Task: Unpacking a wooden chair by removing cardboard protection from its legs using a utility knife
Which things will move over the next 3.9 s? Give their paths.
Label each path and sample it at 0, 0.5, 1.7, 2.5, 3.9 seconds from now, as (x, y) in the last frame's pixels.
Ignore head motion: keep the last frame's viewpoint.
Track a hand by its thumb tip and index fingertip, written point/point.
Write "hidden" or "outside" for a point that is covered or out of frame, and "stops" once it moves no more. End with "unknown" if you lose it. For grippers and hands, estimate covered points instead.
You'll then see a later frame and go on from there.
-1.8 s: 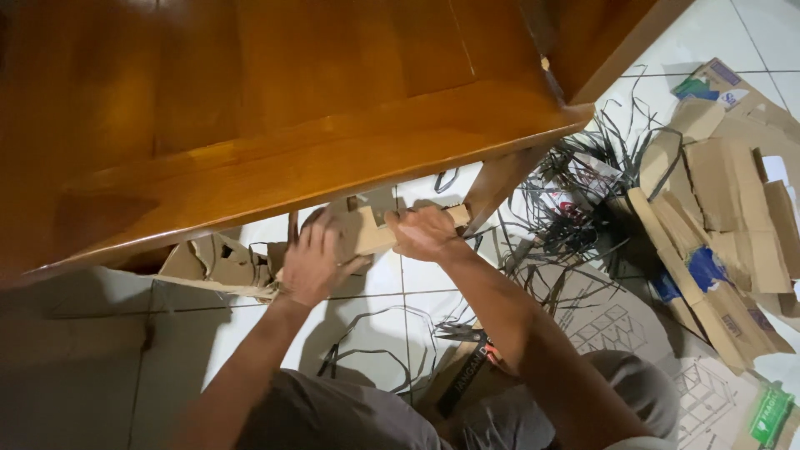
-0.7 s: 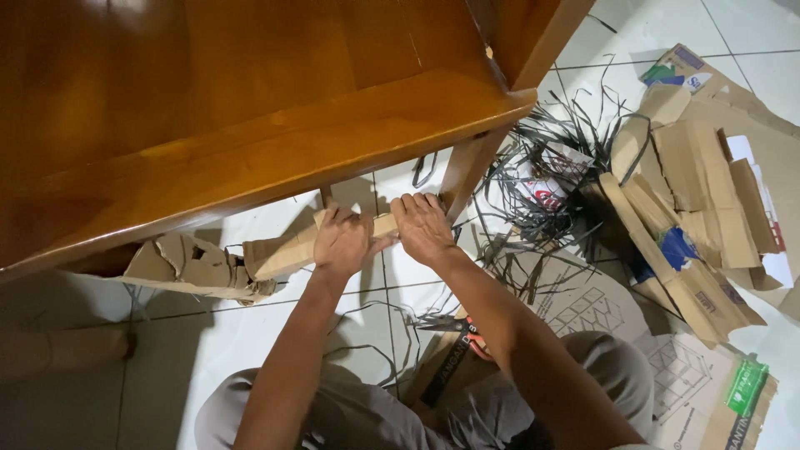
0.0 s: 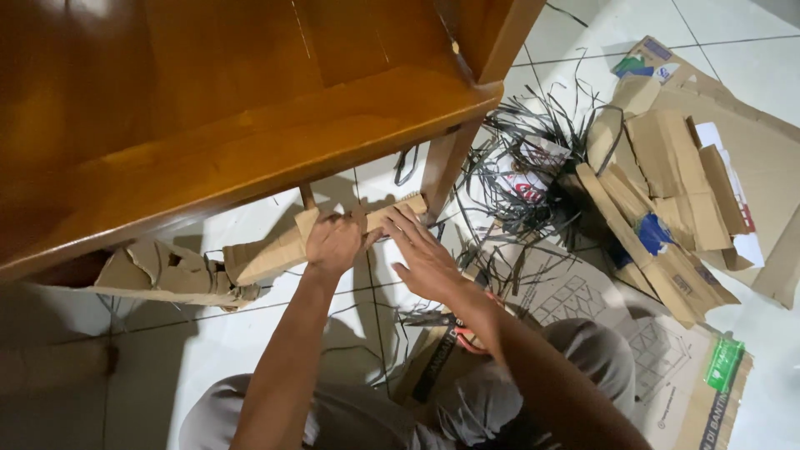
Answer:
black plastic string: hidden (472, 245) (479, 246) (507, 244) (435, 266)
left hand: (379, 233)/(352, 232) (381, 231)/(352, 228) (381, 227)/(351, 227) (378, 231)/(352, 223) (378, 229)/(357, 206)
right hand: (396, 264)/(384, 223) (470, 272)/(467, 249) (479, 253)/(482, 253) (513, 257)/(519, 245) (433, 267)/(432, 267)

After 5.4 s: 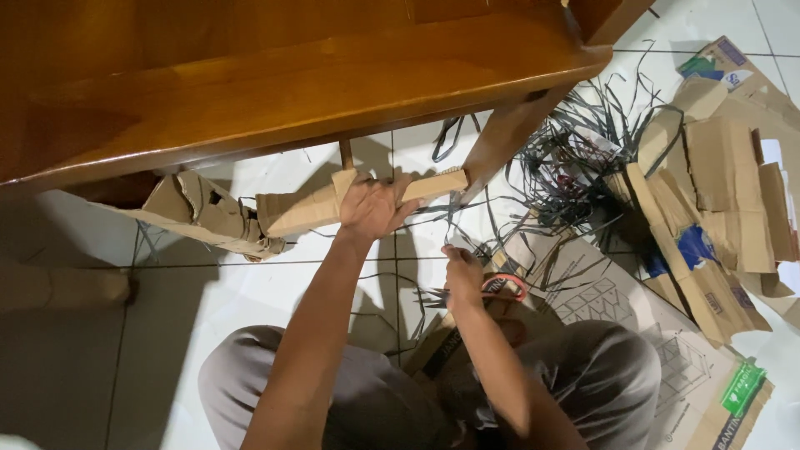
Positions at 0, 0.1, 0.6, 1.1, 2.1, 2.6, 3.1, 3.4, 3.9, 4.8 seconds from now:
black plastic string: (449, 243) (445, 239) (441, 225) (435, 204) (427, 179) (431, 177) (436, 190) (435, 189) (427, 189) (438, 184)
left hand: (419, 202)/(402, 187) (418, 204)/(398, 194) (418, 206)/(396, 200) (419, 204)/(396, 197) (418, 175)/(420, 183) (423, 174)/(427, 177) (428, 179)/(432, 184) (431, 184)/(434, 184) stops
right hand: (450, 245)/(444, 248) (443, 244)/(439, 251) (444, 235)/(435, 236) (442, 190)/(438, 201) (423, 178)/(437, 198) (430, 180)/(425, 202) (439, 203)/(436, 213) (432, 208)/(434, 207) (427, 203)/(421, 203) (440, 185)/(443, 184)

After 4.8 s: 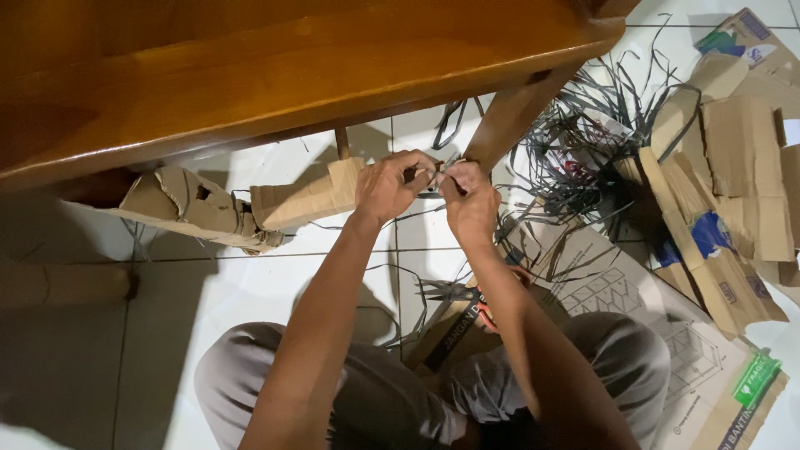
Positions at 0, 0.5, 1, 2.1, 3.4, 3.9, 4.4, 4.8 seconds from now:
left hand: (428, 175)/(431, 172) (429, 170)/(436, 167) (436, 174)/(439, 166) (425, 159)/(426, 167) (430, 156)/(425, 164) (437, 170)/(429, 179) (437, 162)/(430, 174) (436, 161)/(431, 174)
right hand: (441, 173)/(444, 172) (444, 177)/(439, 173) (445, 180)/(443, 178) (452, 194)/(448, 196) (441, 199)/(440, 201) (440, 202)/(437, 188) (443, 196)/(433, 205) (440, 190)/(441, 189)

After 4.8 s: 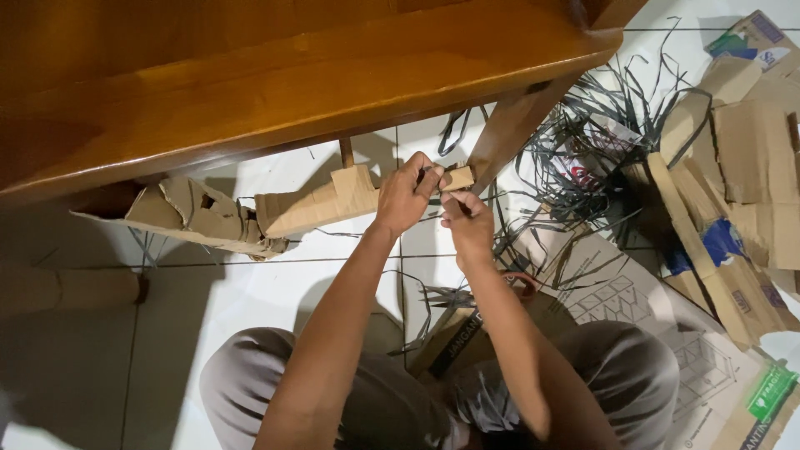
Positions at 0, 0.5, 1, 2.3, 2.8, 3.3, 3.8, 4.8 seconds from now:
left hand: (440, 168)/(435, 181) (444, 178)/(434, 186) (438, 187)/(439, 193) (434, 186)/(438, 182) stops
right hand: (445, 197)/(446, 196) (445, 198)/(450, 197) (443, 196)/(445, 190) (451, 182)/(454, 180) (445, 191)/(442, 187) stops

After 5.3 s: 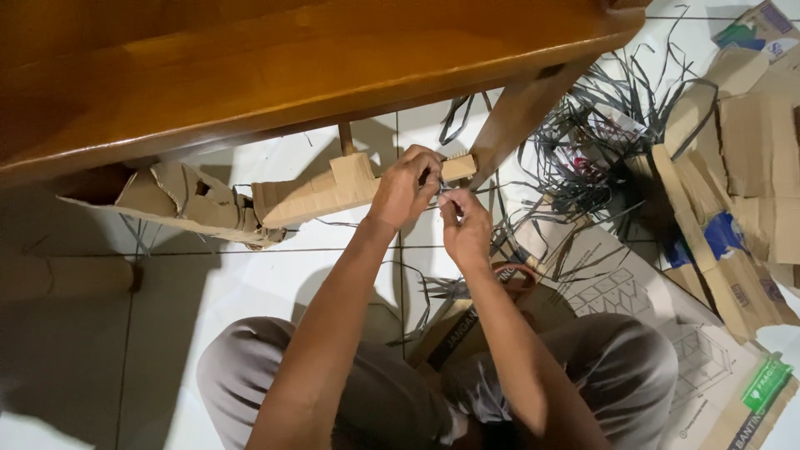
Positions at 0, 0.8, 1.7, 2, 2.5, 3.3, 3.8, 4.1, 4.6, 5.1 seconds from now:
black plastic string: hidden hidden hidden (511, 255) (499, 260) (478, 272) (486, 274) (479, 272) (466, 271) (463, 276)
left hand: (436, 175)/(435, 177) (435, 173)/(434, 172) (461, 297)/(466, 282) (462, 305)/(465, 292) (471, 282)/(468, 277) (461, 290)/(460, 287) (390, 251)/(366, 216) (320, 218)/(308, 183) (318, 214)/(308, 186) (326, 209)/(318, 201)
right hand: (445, 196)/(444, 195) (436, 228)/(440, 237) (487, 308)/(487, 290) (494, 277)/(509, 285) (502, 258)/(496, 266) (489, 281)/(484, 275) (494, 271)/(481, 275) (483, 276)/(474, 279) (467, 282)/(465, 279) (469, 286)/(463, 285)

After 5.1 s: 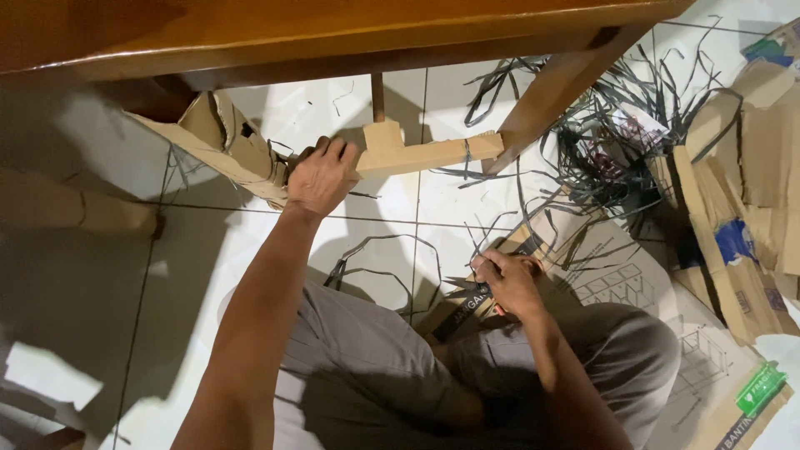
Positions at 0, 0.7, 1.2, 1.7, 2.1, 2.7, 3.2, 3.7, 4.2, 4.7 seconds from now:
black plastic string: (478, 251) (368, 183) (369, 177) (369, 176) (379, 178) (376, 177) (374, 177) (389, 215) (367, 199) (359, 191)
left hand: (350, 174)/(345, 162) (351, 172)/(345, 156) (345, 164)/(349, 152) (349, 184)/(343, 182) (349, 192)/(341, 186) (343, 191)/(336, 188) (353, 189)/(346, 173) (356, 182)/(341, 182) (357, 180)/(342, 179) (355, 180)/(349, 156)
right hand: (482, 262)/(476, 261) (364, 188)/(369, 186) (355, 170)/(367, 178) (346, 166)/(361, 177) (349, 167)/(366, 181) (345, 166)/(360, 179) (344, 164)/(361, 179) (391, 209)/(372, 225) (366, 192)/(363, 191) (366, 181)/(366, 183)

